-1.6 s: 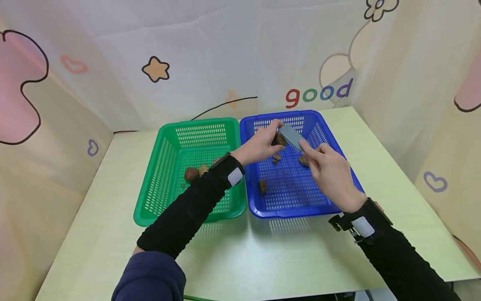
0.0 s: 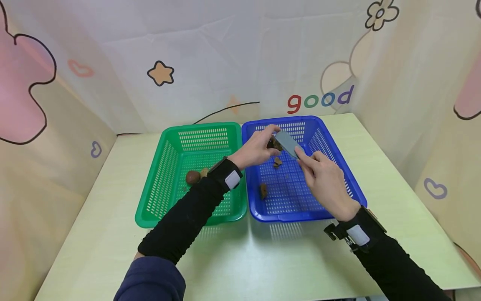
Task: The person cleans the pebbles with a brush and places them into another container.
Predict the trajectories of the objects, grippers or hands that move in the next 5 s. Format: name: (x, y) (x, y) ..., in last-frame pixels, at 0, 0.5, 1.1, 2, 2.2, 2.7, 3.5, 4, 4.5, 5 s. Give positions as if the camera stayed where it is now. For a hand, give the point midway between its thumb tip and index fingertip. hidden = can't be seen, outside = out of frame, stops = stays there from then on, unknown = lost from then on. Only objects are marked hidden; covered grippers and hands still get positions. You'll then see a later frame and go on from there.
gray-blue cleaning brush: (293, 150) (292, 150) (294, 154) (293, 150) (290, 157) (288, 156) (297, 152) (303, 155) (308, 153) (309, 153)
dark striped pebble: (274, 144) (273, 144) (273, 147) (275, 149) (269, 148) (268, 148) (272, 150) (268, 148) (267, 135) (267, 139)
right hand: (297, 156) (295, 156) (298, 159) (295, 156) (294, 161) (292, 160) (298, 158) (304, 160) (310, 159) (310, 159)

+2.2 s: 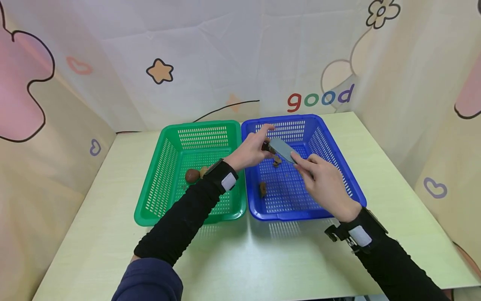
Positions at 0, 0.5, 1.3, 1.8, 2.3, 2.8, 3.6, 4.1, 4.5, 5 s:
gray-blue cleaning brush: (289, 156) (287, 155) (296, 151) (303, 154) (308, 152) (308, 152) (303, 153) stops
dark striped pebble: (268, 146) (268, 147) (272, 149) (267, 147) (267, 134) (266, 137) (250, 138) (227, 144) (213, 146) (201, 148)
left hand: (277, 142) (278, 142) (278, 144) (274, 143) (276, 134) (276, 137) (260, 138) (239, 144) (225, 147) (212, 148)
right hand: (293, 160) (291, 159) (298, 157) (304, 159) (310, 158) (309, 158) (305, 159) stops

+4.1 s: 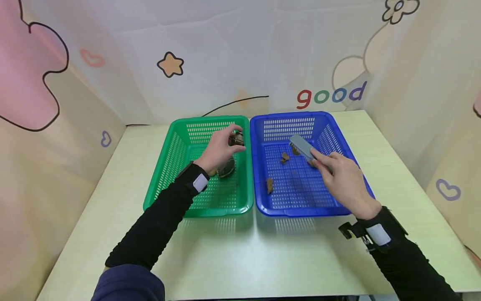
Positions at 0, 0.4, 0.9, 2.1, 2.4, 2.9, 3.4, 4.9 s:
dark striped pebble: (236, 140) (222, 141) (209, 143) (205, 150) (207, 152) (207, 154) stops
brown clump of mud: (295, 150) (294, 152) (295, 153) (296, 154) (296, 155) (296, 155) (292, 153) (283, 138)
left hand: (248, 140) (233, 143) (220, 143) (214, 152) (214, 154) (215, 154) (217, 144) (291, 145)

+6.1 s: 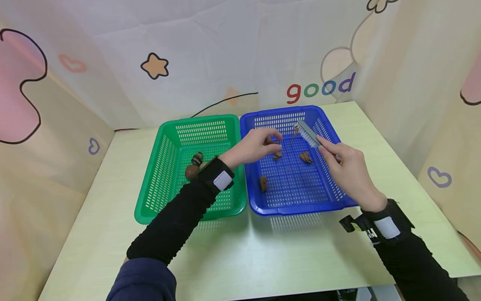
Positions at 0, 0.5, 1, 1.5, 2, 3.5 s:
gray-blue cleaning brush: (314, 140) (307, 145) (319, 141) (326, 135) (317, 131) (295, 161)
brown clump of mud: (268, 140) (283, 144) (285, 155) (271, 186) stops
left hand: (281, 144) (291, 140) (293, 163) (293, 166) (269, 147) (245, 150)
right hand: (318, 144) (310, 148) (321, 144) (328, 141) (320, 139) (298, 164)

